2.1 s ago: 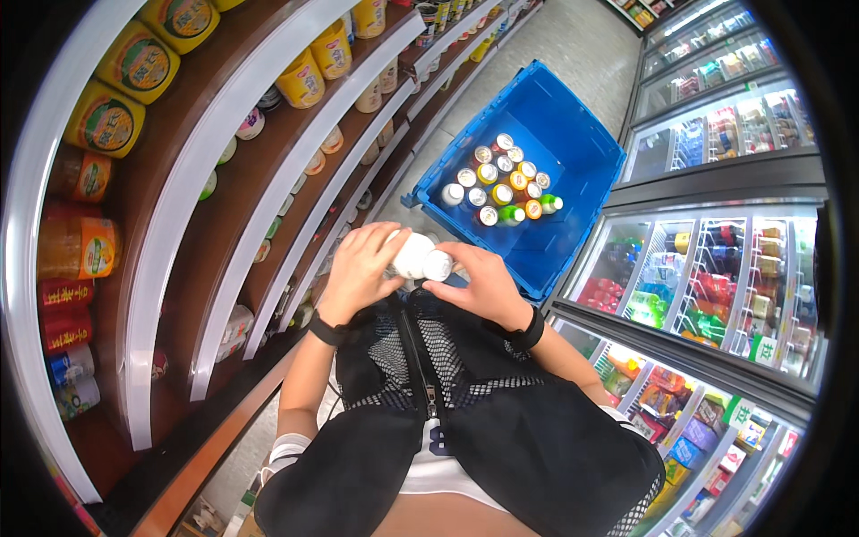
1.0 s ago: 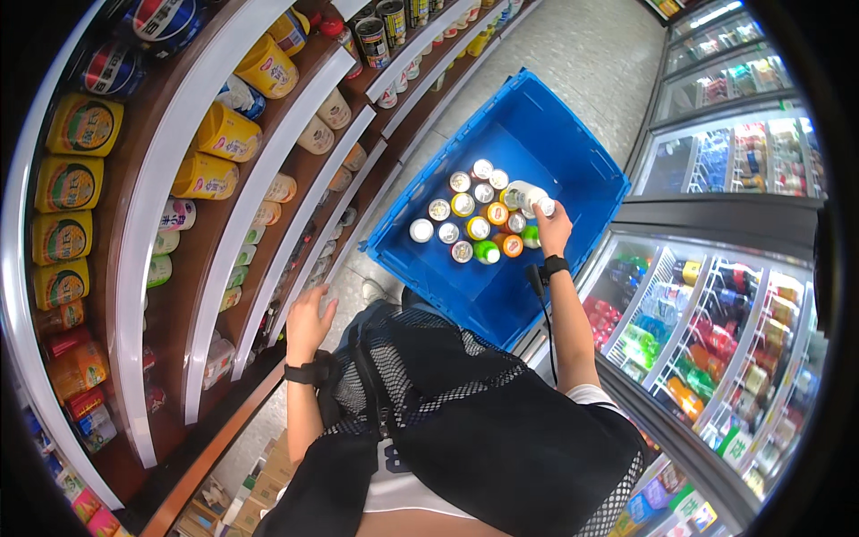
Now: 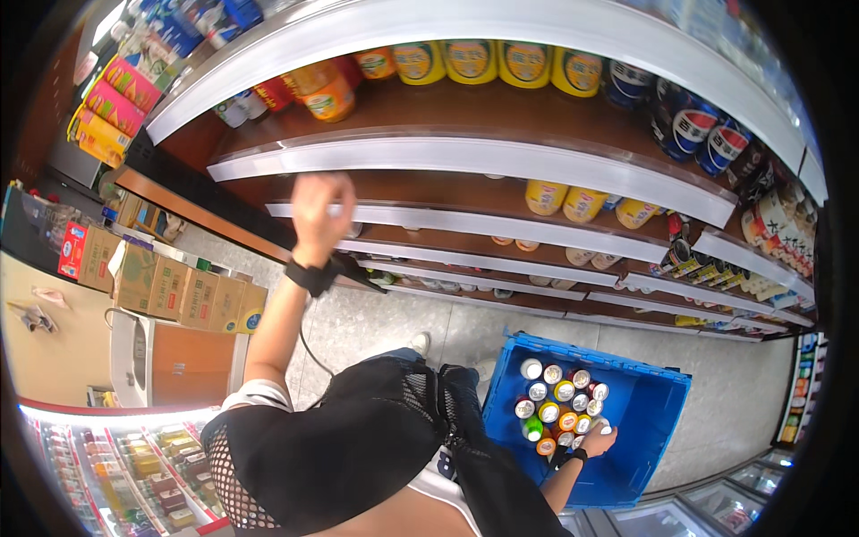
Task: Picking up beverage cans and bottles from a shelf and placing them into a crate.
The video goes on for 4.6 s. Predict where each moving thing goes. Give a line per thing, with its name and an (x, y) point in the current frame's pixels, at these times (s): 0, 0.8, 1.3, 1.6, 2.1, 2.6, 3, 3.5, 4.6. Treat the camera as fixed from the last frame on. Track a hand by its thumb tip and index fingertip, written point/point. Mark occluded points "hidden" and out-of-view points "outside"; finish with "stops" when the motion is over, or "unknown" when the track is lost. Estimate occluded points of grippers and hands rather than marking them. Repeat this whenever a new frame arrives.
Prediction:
blue and silver can: (250, 102) (300, 79) (186, 176) (369, 272) (459, 349) (518, 407) (484, 413) (484, 413) (515, 398)
white can with colorful print: (230, 113) (230, 113) (230, 113) (230, 113) (230, 113) (230, 113) (230, 113) (230, 113) (293, 77)
left hand: (348, 185)/(348, 184) (327, 67)/(299, 47) (361, 178)/(299, 175) (427, 319)/(455, 301) (447, 370)/(493, 366) (470, 352)/(485, 346) (438, 326)/(448, 317) (402, 318)/(410, 308) (295, 59)/(287, 44)
right hand: (603, 422)/(614, 427) (559, 391)/(567, 386) (488, 381)/(504, 366) (433, 360)/(478, 330) (450, 373)/(493, 358) (490, 415)/(522, 420) (460, 421)/(485, 413) (472, 417)/(482, 408) (564, 384)/(566, 381)

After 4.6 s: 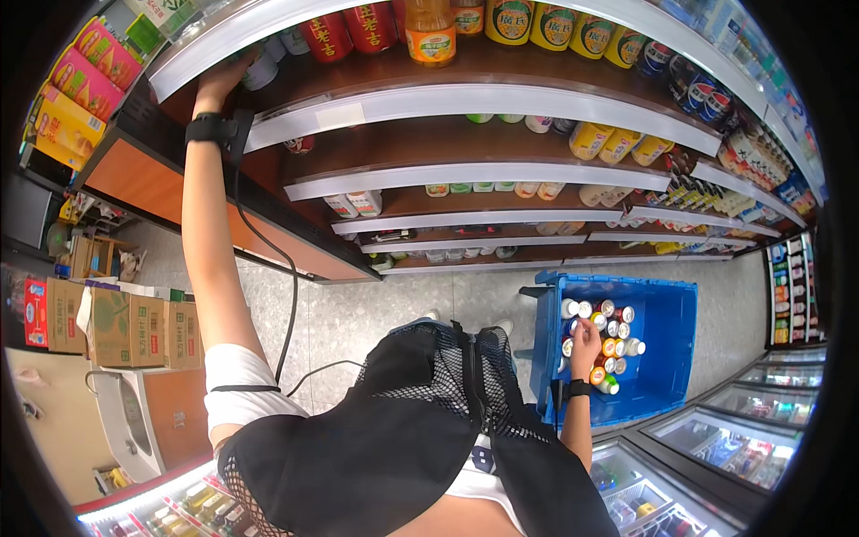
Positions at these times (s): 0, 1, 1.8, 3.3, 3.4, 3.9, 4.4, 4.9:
white can with colorful print: (256, 67) (420, 163) (575, 318) (580, 354) (581, 353) (582, 350) (581, 353) (565, 353)
left hand: (257, 48)/(244, 33) (435, 250)/(460, 258) (511, 338)/(549, 331) (449, 301)/(456, 286) unknown
right hand: (578, 325)/(578, 322) (489, 328)/(506, 292) (512, 342)/(539, 337) (536, 384)/(561, 378) (538, 384)/(560, 379) (535, 379)/(554, 383) (526, 384)/(544, 392) (508, 378)/(528, 380)

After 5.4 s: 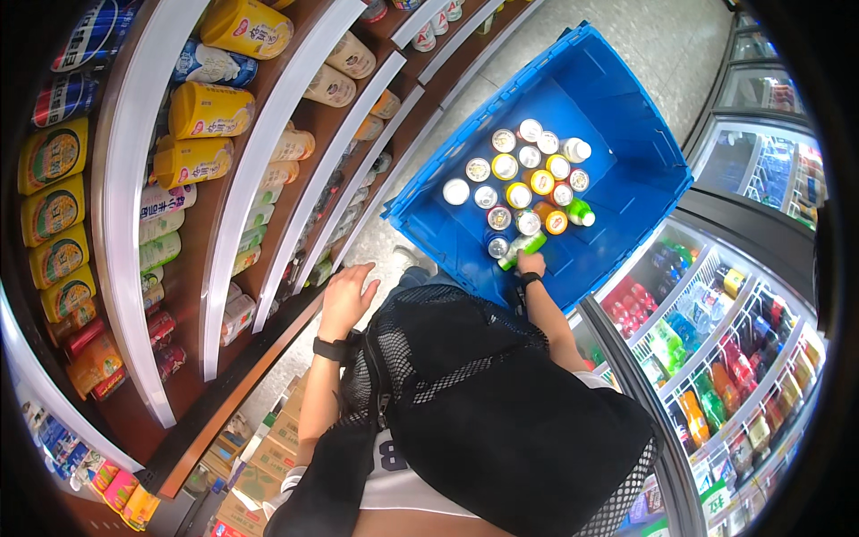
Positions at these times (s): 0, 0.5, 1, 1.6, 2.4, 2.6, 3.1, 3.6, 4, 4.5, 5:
green bottle with white cap: (523, 250) (529, 247) (525, 250) (517, 250) (535, 264) stops
red can: hidden hidden hidden hidden (115, 337) (121, 301) (151, 412) (371, 284) (430, 261) (495, 210) (477, 212)
left hand: (377, 283)/(371, 266) (368, 304)/(362, 289) (383, 294)/(378, 279) (384, 271)/(380, 255) (113, 263)/(101, 273) (106, 247)/(92, 247) (161, 305)/(127, 353) (385, 284)/(375, 258) (425, 268)/(437, 233) (431, 240)/(433, 218) (368, 280)/(358, 267)
right hand: (516, 245)/(529, 251) (502, 252)/(503, 265) (510, 243)/(511, 251) (527, 225)/(537, 231) (590, 187)/(597, 192) (592, 167)/(600, 169) (543, 176)/(542, 169) (405, 301)/(390, 245) (431, 279)/(437, 227) (494, 229)/(513, 198) (471, 225)/(479, 203)

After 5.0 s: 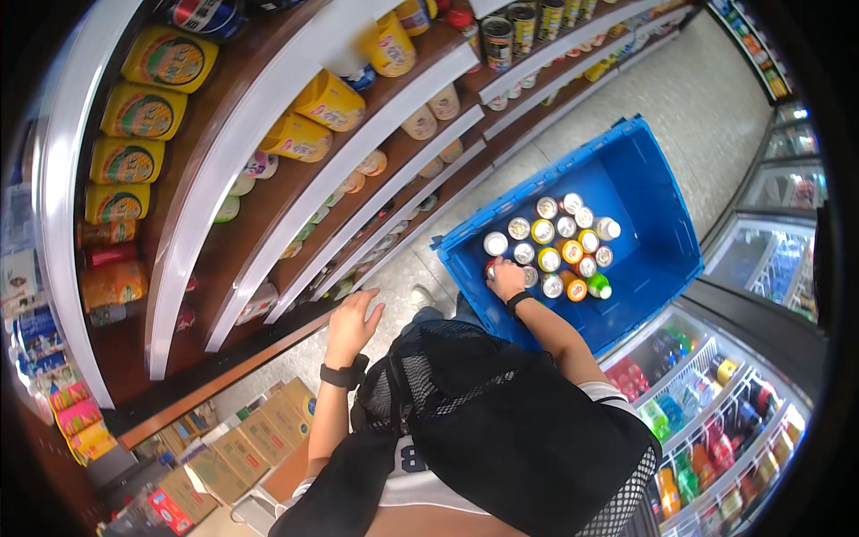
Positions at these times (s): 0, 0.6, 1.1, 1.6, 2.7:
red can: (495, 271) (530, 251) (522, 255) (508, 262) (508, 262)
orange juice bottle: (113, 285) (113, 285) (153, 211) (249, 294) (520, 288)
left hand: (383, 307)/(376, 292) (272, 271)/(269, 272) (180, 154)/(150, 165) (297, 222)/(291, 234) (462, 279)/(467, 261)
right hand: (486, 283)/(498, 263) (524, 249)/(534, 242) (527, 231)/(529, 227) (483, 281)/(487, 268) (521, 301)/(548, 285)

